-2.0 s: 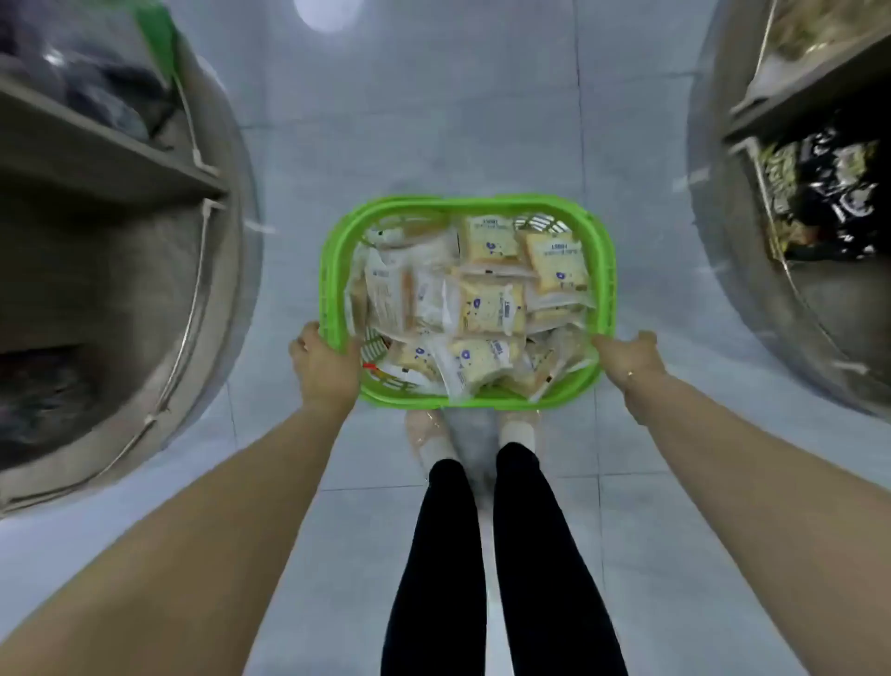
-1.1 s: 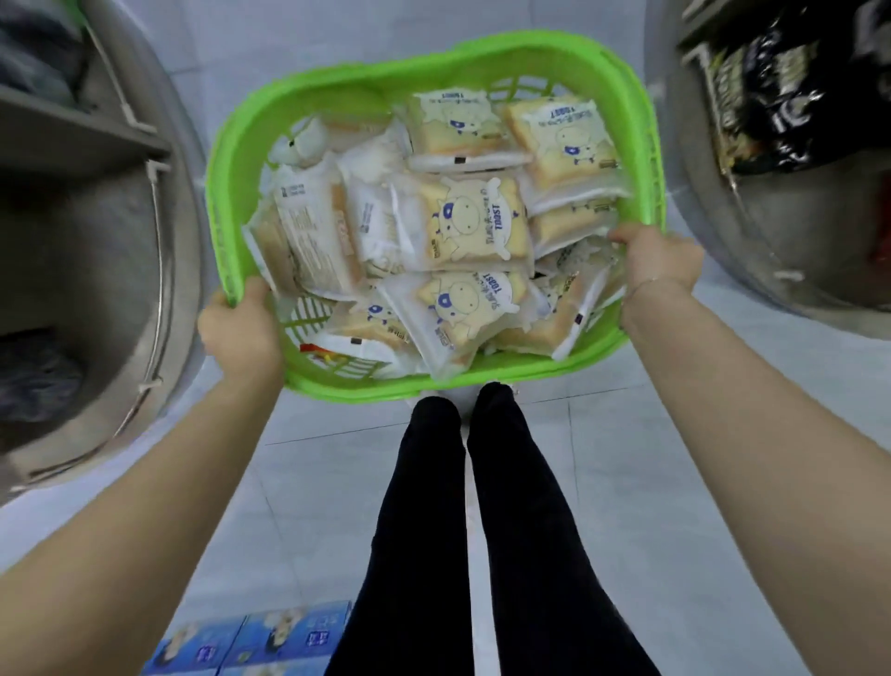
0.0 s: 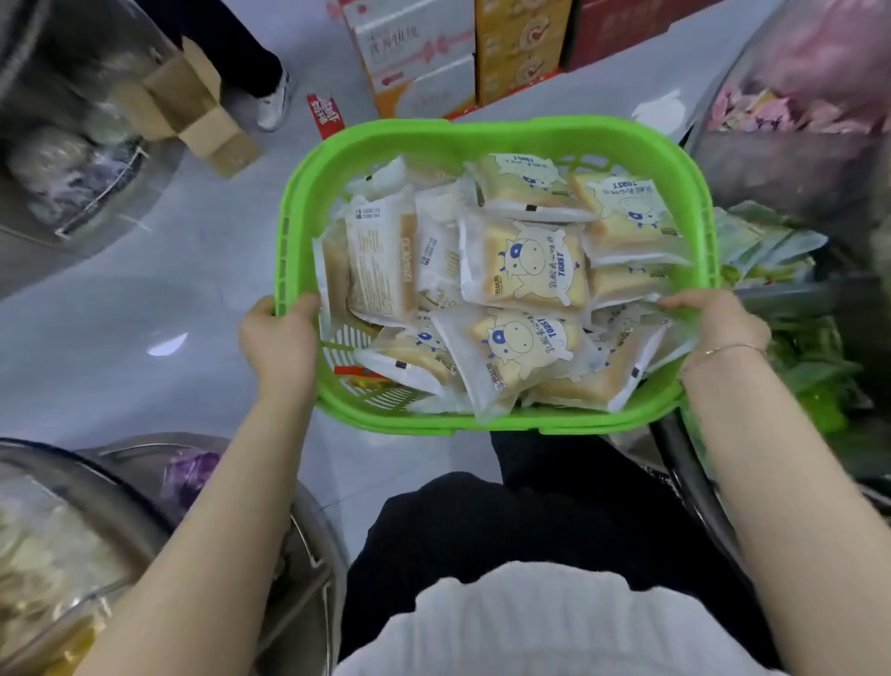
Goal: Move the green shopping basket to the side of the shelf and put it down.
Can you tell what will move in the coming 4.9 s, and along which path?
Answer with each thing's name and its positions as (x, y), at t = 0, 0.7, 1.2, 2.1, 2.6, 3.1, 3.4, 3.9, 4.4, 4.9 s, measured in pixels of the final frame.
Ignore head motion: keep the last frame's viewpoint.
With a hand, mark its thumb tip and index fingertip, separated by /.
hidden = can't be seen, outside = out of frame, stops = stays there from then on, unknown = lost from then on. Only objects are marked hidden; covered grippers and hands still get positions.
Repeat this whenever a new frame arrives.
green shopping basket: (496, 276) outside outside outside outside outside outside outside outside outside
left hand: (310, 297)/(309, 310) outside outside outside outside outside outside outside outside (839, 12)/(844, 26)
right hand: (656, 295)/(685, 308) outside outside outside outside outside outside outside outside outside

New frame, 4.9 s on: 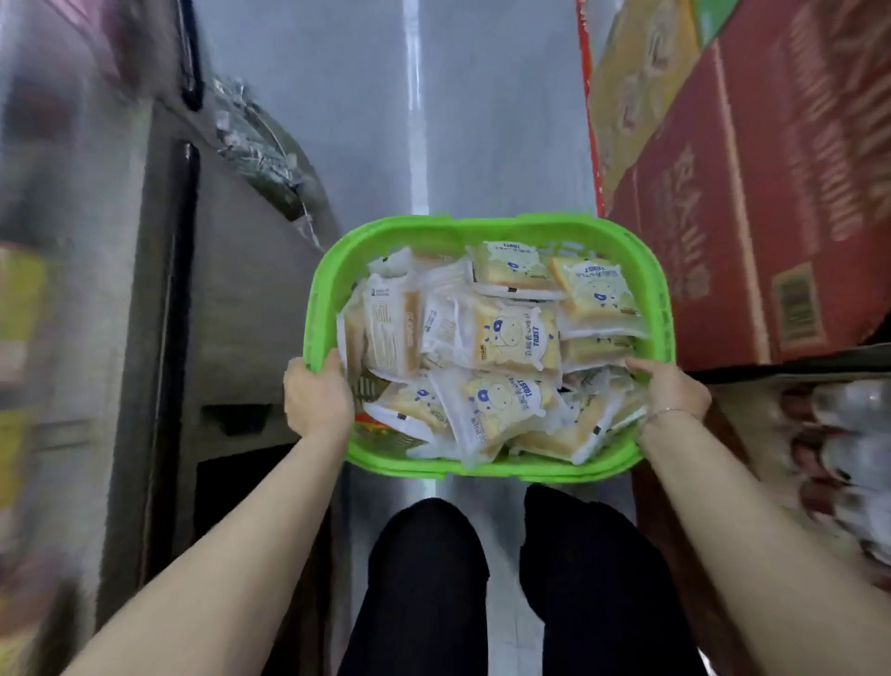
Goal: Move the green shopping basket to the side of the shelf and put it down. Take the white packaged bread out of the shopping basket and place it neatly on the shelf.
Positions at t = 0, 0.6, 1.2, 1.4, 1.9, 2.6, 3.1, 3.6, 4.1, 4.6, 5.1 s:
white packaged toast bread: (390, 328) (390, 328) (390, 328) (431, 344) (435, 345) (467, 371) (440, 372) (424, 363) (63, 658) hidden hidden
white packaged toast bread: (511, 336) (511, 336) (511, 336) (511, 336) (511, 336) (511, 336) (458, 327) (432, 313) (299, 303) hidden hidden
white packaged toast bread: (515, 268) (515, 268) (515, 268) (515, 268) (539, 281) (509, 270) (517, 264) (498, 264) (465, 202) outside outside
white packaged toast bread: (596, 293) (596, 293) (596, 293) (596, 293) (586, 297) (580, 278) (589, 308) (541, 319) (548, 394) (387, 419) (407, 337)
left hand: (326, 349)/(316, 369) (375, 358)/(365, 368) (446, 333)/(420, 286) (443, 334)/(416, 322) (439, 299)/(422, 312) (493, 329)/(476, 310) (460, 330)/(443, 309) (423, 315)/(406, 304) (268, 282)/(273, 168) unknown
right hand: (617, 360)/(636, 366) (572, 355)/(586, 358) (481, 349)/(488, 285) (487, 337)/(495, 295) (526, 276)/(521, 279) (481, 297)/(504, 282) (524, 265)/(538, 268) (489, 279)/(500, 288) (440, 211)/(383, 133) unknown

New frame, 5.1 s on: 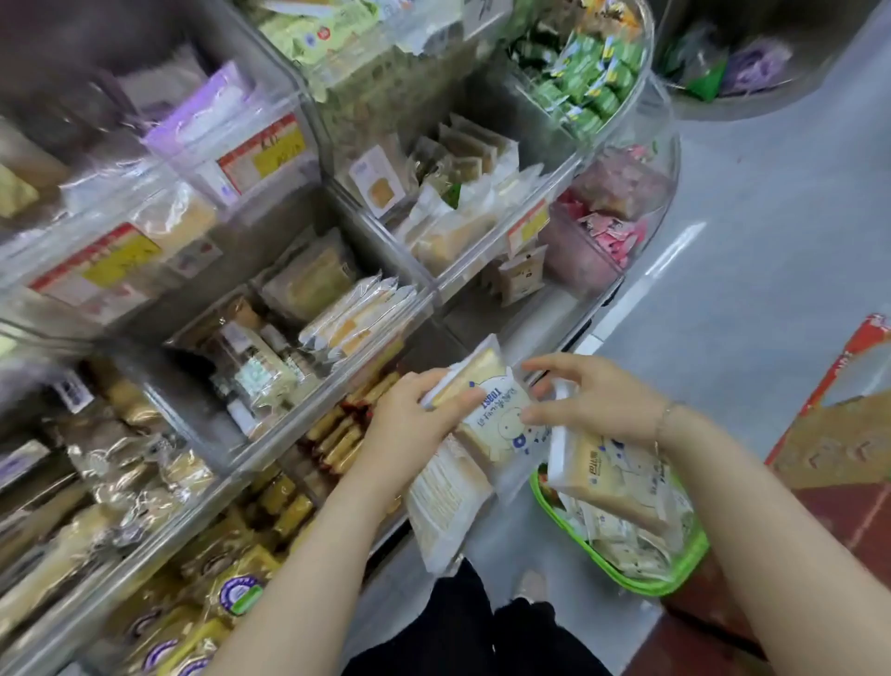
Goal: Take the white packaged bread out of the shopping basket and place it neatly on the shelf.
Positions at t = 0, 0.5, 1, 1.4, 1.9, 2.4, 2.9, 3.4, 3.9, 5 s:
white packaged toast bread: (445, 499) (548, 371) (520, 353) (544, 334) (552, 302) (552, 302) (552, 302) (552, 302) (553, 312) (557, 283)
white packaged toast bread: (490, 407) (545, 291) (508, 305) (491, 305) (495, 307) stops
white packaged toast bread: (568, 432) (600, 265) (555, 266) (537, 271) (542, 289) (535, 278) (511, 278) (523, 279) (548, 262) (548, 262)
white packaged toast bread: (615, 474) (649, 324) (610, 293) (594, 294) (621, 309) (594, 326) (541, 275) (562, 270) (553, 282) (567, 263)
left hand: (484, 387)/(480, 385) (517, 299)/(522, 290) (495, 311)/(480, 294) (546, 290)/(514, 287) (524, 293)/(521, 282) (537, 271)/(524, 272) (554, 297)/(534, 290) (512, 294)/(500, 297) (540, 325)/(520, 319) (562, 298)/(543, 293)
right hand: (516, 414)/(514, 372) (601, 277)/(609, 256) (569, 260)/(570, 256) (545, 271)/(543, 258) (575, 269)/(585, 258) (551, 301)/(544, 300) (525, 224)/(529, 241) (563, 275)/(559, 270) (563, 272)/(560, 259) (569, 295)/(576, 281)

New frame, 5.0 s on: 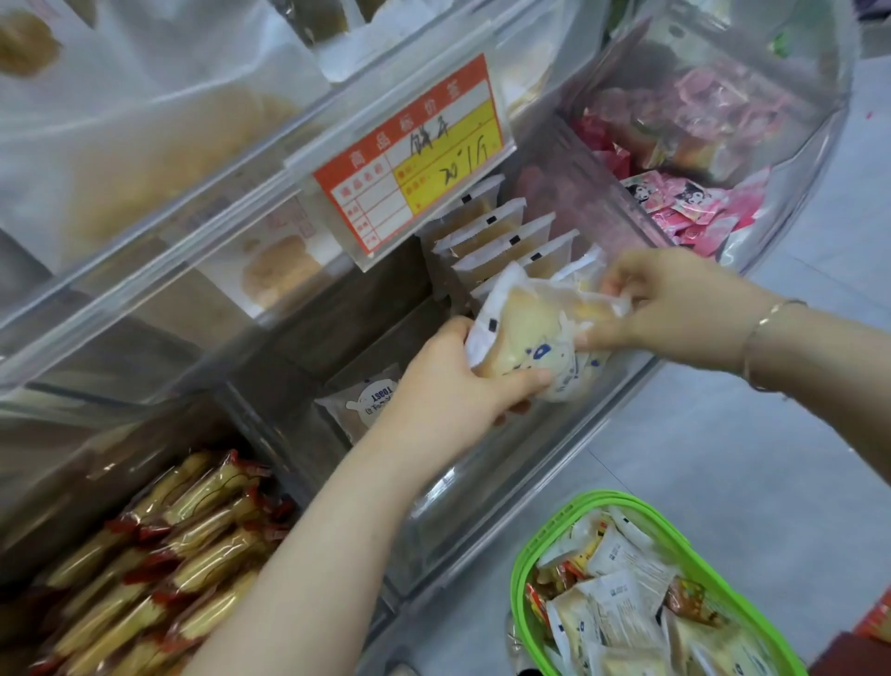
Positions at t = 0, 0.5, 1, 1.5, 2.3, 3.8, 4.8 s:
white packaged toast bread: (540, 334) (571, 351) (575, 334) (576, 341) (614, 354) stops
white packaged toast bread: (365, 411) (365, 411) (365, 411) (365, 411) (430, 440) (659, 243) (563, 317)
white packaged toast bread: (582, 272) (582, 272) (540, 315) (552, 308) (556, 307) (553, 321) (530, 310)
left hand: (558, 364)/(519, 341) (576, 407)/(500, 353) (568, 371)/(525, 359) (541, 358)/(530, 342) (434, 452)/(392, 417) (589, 371)/(569, 337) (533, 330)/(533, 346)
right hand: (581, 347)/(600, 315) (608, 315)/(573, 287) (605, 306)/(553, 292) (601, 304)/(567, 273) (492, 397)/(452, 385) (680, 262)/(643, 221) (568, 309)/(543, 302)

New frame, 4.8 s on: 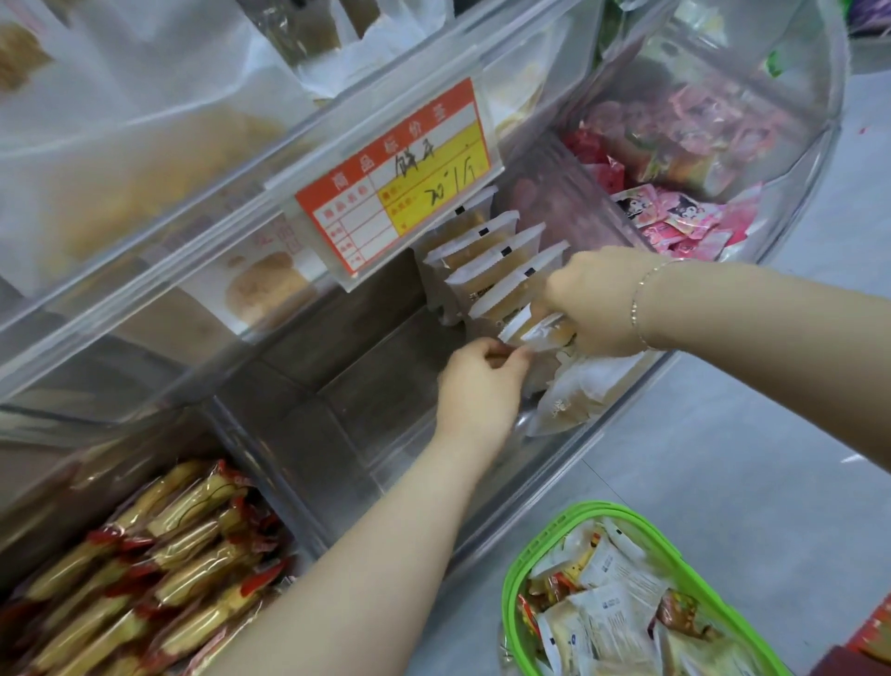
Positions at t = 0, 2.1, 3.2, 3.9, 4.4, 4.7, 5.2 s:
white packaged toast bread: (553, 334) hidden hidden hidden (577, 326) stops
white packaged toast bread: (522, 323) hidden hidden hidden (545, 302) stops
white packaged toast bread: hidden hidden (637, 595) (671, 577) (701, 611) (460, 553) (340, 454)
white packaged toast bread: hidden hidden (621, 648) outside outside hidden (459, 403)
left hand: (525, 344)/(525, 359) (470, 290)/(481, 290) (640, 626)/(612, 582) (691, 592)/(667, 565) (732, 609)/outside outside/(654, 554) (334, 457)/(343, 433)
right hand: (560, 323)/(536, 315) (548, 371)/(496, 269) (613, 658)/(641, 624) outside outside outside (493, 436)/(498, 436)

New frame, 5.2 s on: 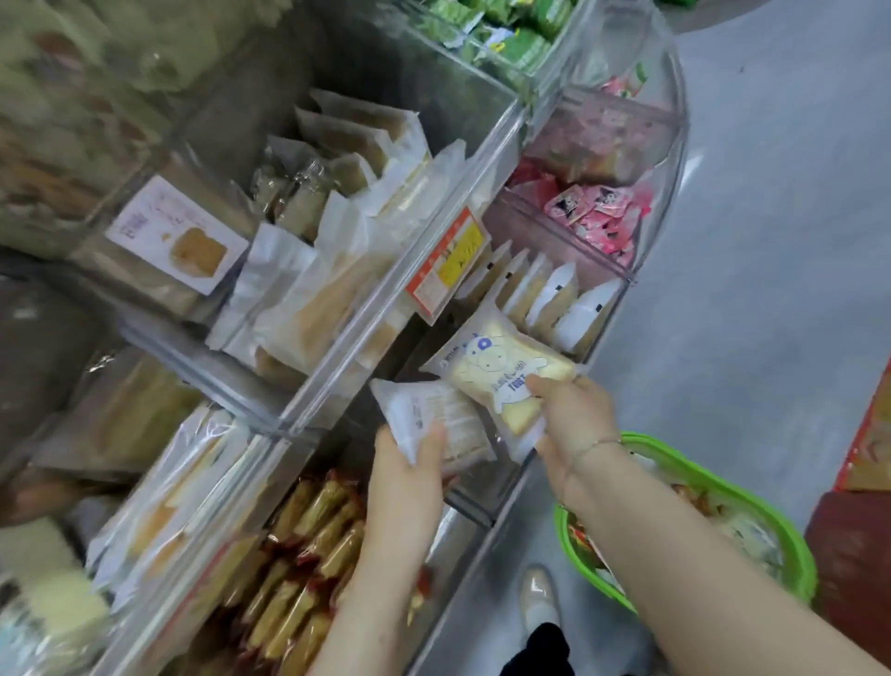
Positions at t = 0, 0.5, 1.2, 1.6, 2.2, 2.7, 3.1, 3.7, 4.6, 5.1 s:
white packaged toast bread: (434, 422) (424, 406) (478, 382) (492, 378) (464, 403) (446, 384) (436, 337) (427, 352) (496, 363) hidden
white packaged toast bread: (498, 369) (421, 344) (423, 350) (423, 350) (423, 350) (423, 350) (423, 350) (423, 350) (423, 350) hidden
left hand: (434, 423)/(430, 411) (437, 413)/(402, 398) (450, 424)/(485, 372) (480, 394)/(444, 372) (441, 362)/(397, 337) (447, 362)/(422, 344) (438, 345)/(398, 305) (426, 335)/(435, 336) (690, 503)/(701, 497) (670, 569)/(652, 531)
right hand: (521, 386)/(523, 387) (453, 333)/(462, 334) (475, 348)/(455, 366) (493, 369)/(466, 356) (470, 409)/(473, 407) (466, 383)/(463, 384) (443, 338)/(454, 348) (421, 323)/(448, 327) (777, 507)/(777, 491) (709, 555)/(737, 525)

